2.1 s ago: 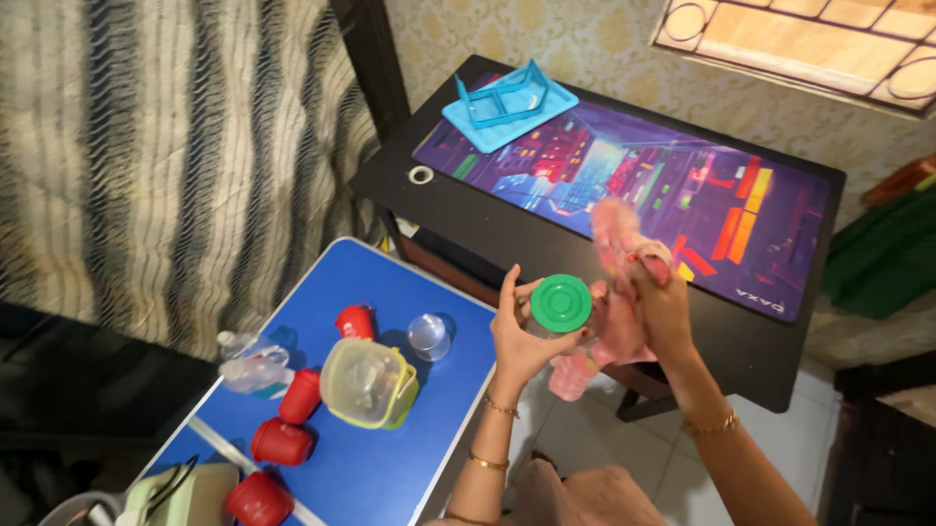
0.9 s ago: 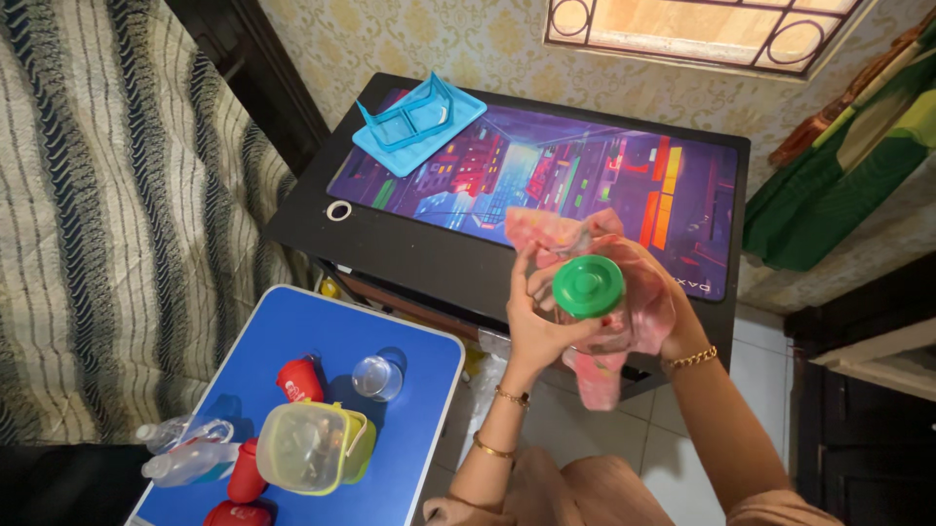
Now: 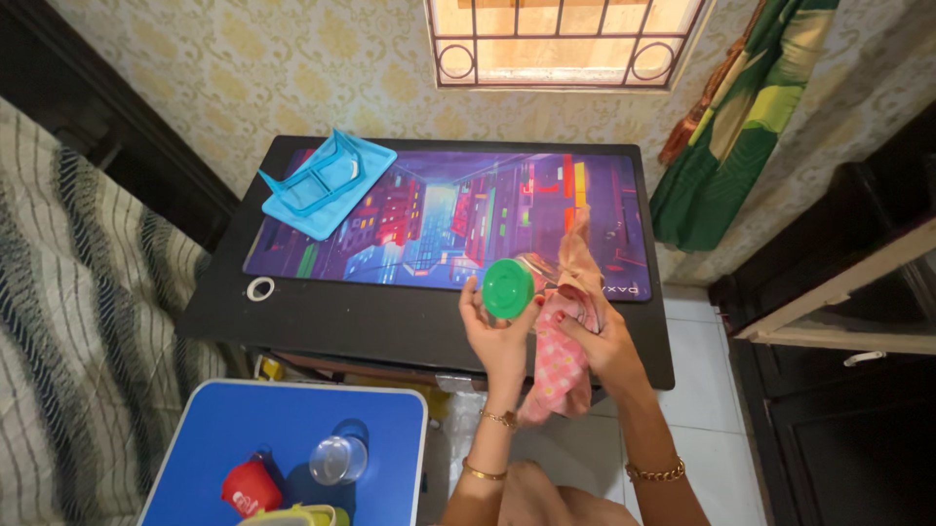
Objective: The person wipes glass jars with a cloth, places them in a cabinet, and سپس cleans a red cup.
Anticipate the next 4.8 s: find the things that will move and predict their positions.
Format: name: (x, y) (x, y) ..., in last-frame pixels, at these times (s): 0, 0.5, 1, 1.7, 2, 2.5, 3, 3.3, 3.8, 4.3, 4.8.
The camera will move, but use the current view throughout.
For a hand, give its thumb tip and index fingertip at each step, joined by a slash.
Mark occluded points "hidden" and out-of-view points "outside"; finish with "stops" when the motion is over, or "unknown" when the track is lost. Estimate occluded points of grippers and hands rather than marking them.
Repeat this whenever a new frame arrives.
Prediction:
glass jar with green lid: (521, 289) (515, 291) (509, 306) (516, 252) (536, 276) (510, 268) (508, 272) (501, 271) (492, 266) (503, 283) (518, 274)
pink checked cloth: (565, 333) (561, 324) (546, 315) (556, 323) (571, 287) (542, 311) (545, 324) (534, 343) (578, 279) (511, 319) (540, 319)
left hand: (536, 303)/(476, 276) (545, 304)/(481, 261) (542, 318)/(479, 274) (549, 267)/(480, 221) (564, 292)/(498, 231) (548, 283)/(485, 233) (533, 284)/(476, 240) (533, 287)/(464, 245) (500, 275)/(464, 246) (484, 286)/(504, 266) (534, 286)/(496, 252)
right hand: (562, 320)/(565, 283) (564, 267)/(544, 266) (560, 298)/(550, 281) (574, 296)/(561, 271) (589, 268)/(568, 265) (524, 280)/(514, 260) (516, 272)/(514, 261) (523, 286)/(513, 273) (621, 159)/(609, 167) (489, 287)/(476, 264) (557, 259)/(535, 260)

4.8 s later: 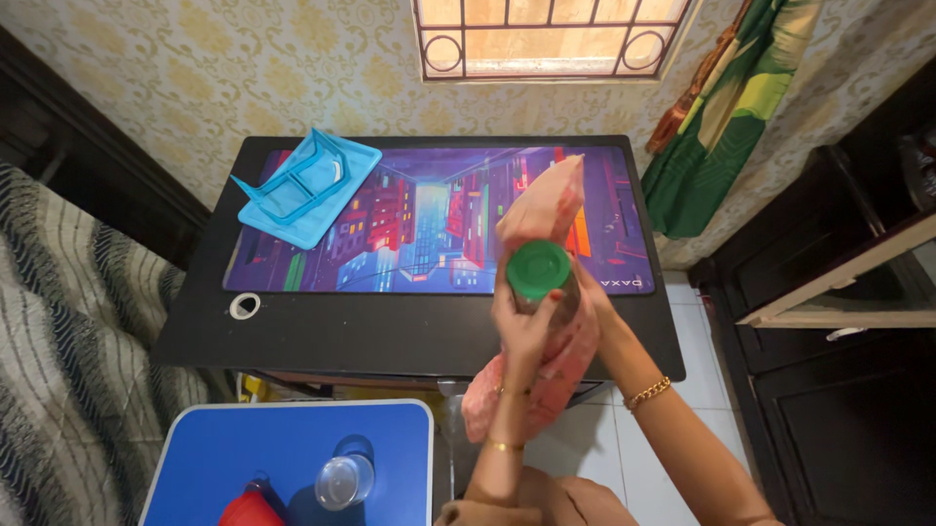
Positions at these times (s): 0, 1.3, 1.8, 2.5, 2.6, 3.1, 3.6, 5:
glass jar with green lid: (538, 281) (630, 252) (814, 289) outside outside outside outside outside
pink checked cloth: (544, 319) (531, 284) (531, 284) (531, 284) (531, 284) (531, 284) hidden hidden
left hand: (556, 292)/(512, 258) (646, 266)/(614, 206) (815, 302)/(796, 230) outside outside outside outside outside
right hand: (567, 260)/(544, 262) (645, 305)/(647, 270) (776, 346)/(809, 318) outside outside outside outside outside

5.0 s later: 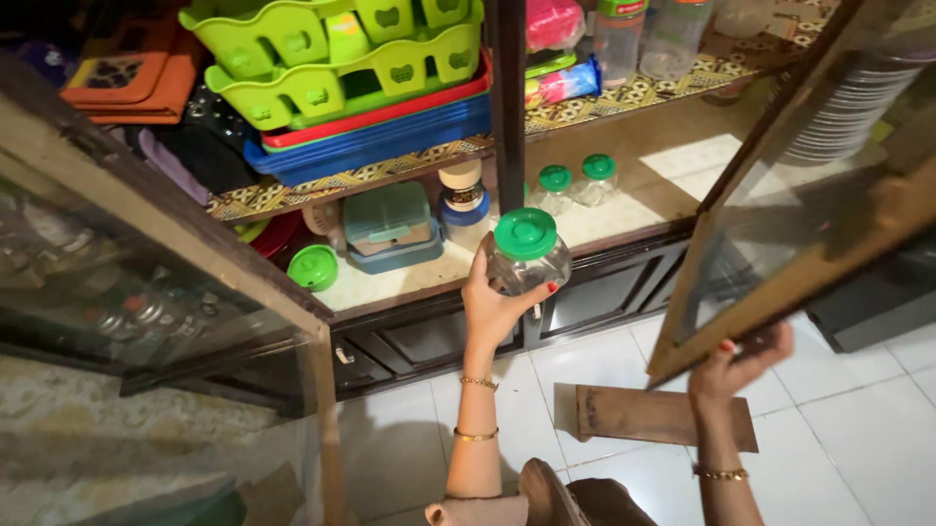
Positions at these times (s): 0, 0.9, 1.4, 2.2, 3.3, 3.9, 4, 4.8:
glass jar with green lid: (526, 253) (605, 237) (664, 222) (655, 174) (639, 167) stops
wood-framed glass cabinet door: (804, 197) (831, 223) stops
left hand: (551, 286)/(498, 233) (626, 272)/(562, 224) (665, 248)/(615, 213) (584, 273)/(555, 250) (565, 275)/(543, 263) (563, 253)/(538, 237) (553, 255)/(527, 241) (497, 396)/(462, 389)
right hand: (730, 340)/(774, 318) (607, 309)/(644, 249) (651, 269)/(673, 220) (644, 195)/(672, 168) (646, 210)/(671, 192) (623, 241)/(641, 212) (617, 248)/(633, 214) (610, 340)/(611, 304)

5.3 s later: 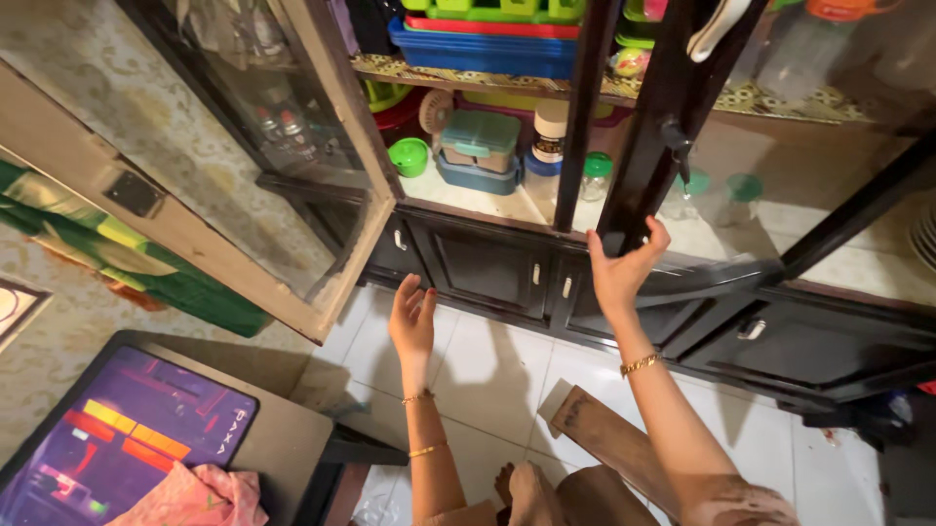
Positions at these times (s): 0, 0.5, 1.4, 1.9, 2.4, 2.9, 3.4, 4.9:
wood-framed glass cabinet door: (739, 161) (722, 152) (604, 212) hidden hidden hidden hidden hidden
left hand: (431, 292)/(412, 276) (387, 284)/(368, 272) (290, 440)/(257, 440) outside outside outside outside outside
right hand: (590, 232)/(652, 216) (587, 164)/(638, 141) (447, 244)/(460, 209) (330, 377)/(322, 337) outside outside outside outside

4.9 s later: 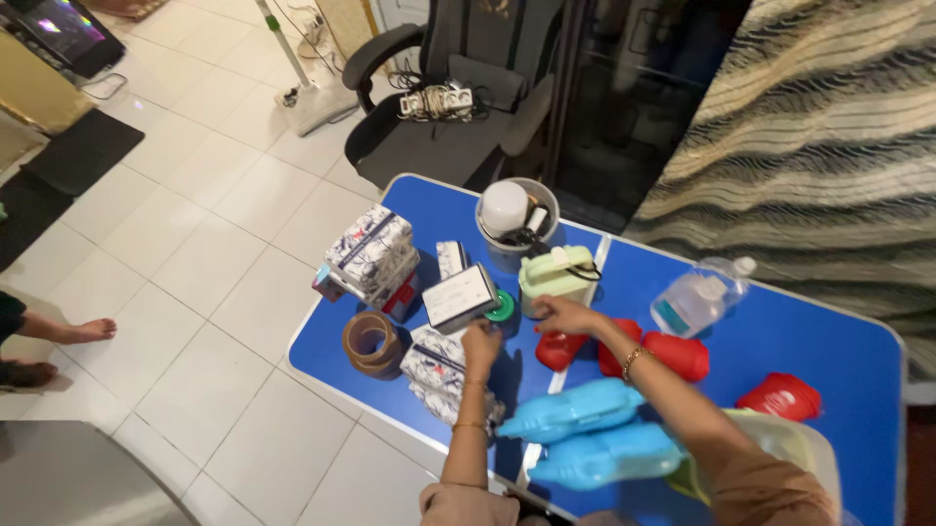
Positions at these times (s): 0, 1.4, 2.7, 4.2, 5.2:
glass jar with green lid: (500, 308) (516, 289) outside outside outside
white patterned box: (459, 297) (461, 314) (524, 301) stops
left hand: (501, 326)/(490, 318) (536, 298)/(500, 286) outside outside outside
right hand: (537, 328)/(531, 304) (545, 302)/(532, 267) outside outside outside

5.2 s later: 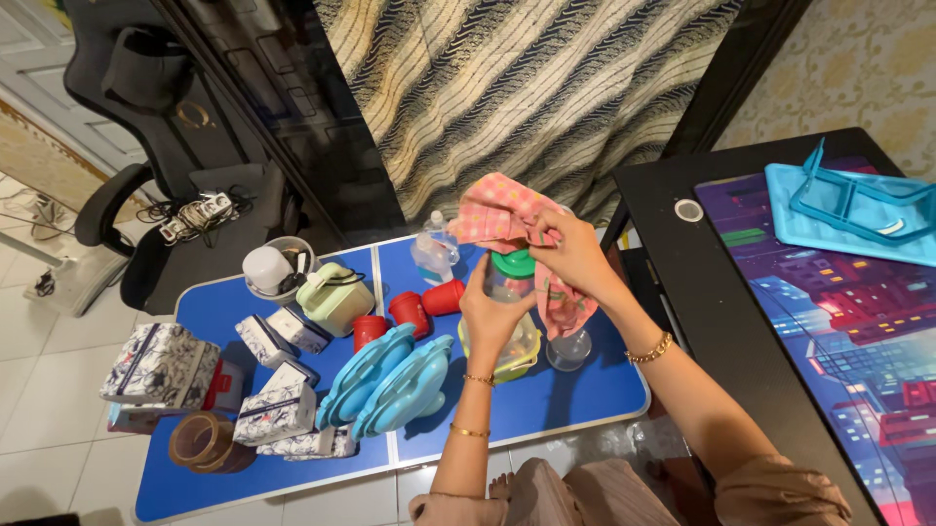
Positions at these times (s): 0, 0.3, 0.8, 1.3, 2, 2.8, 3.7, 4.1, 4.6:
glass jar with green lid: (510, 275) (502, 282) (527, 276) (603, 273) (809, 320) outside outside outside outside
pink checked cloth: (524, 237) (507, 254) (535, 247) (609, 274) (871, 321) (882, 455) (854, 434) stops
left hand: (537, 290)/(488, 253) (528, 288)/(500, 275) (555, 305)/(512, 251) (606, 304)/(584, 250) (811, 358)/(798, 291) (928, 435)/outside outside outside outside
right hand: (531, 250)/(539, 235) (528, 274)/(525, 259) (527, 230)/(530, 212) (616, 234)/(592, 237) (899, 337)/(920, 318) outside outside outside outside

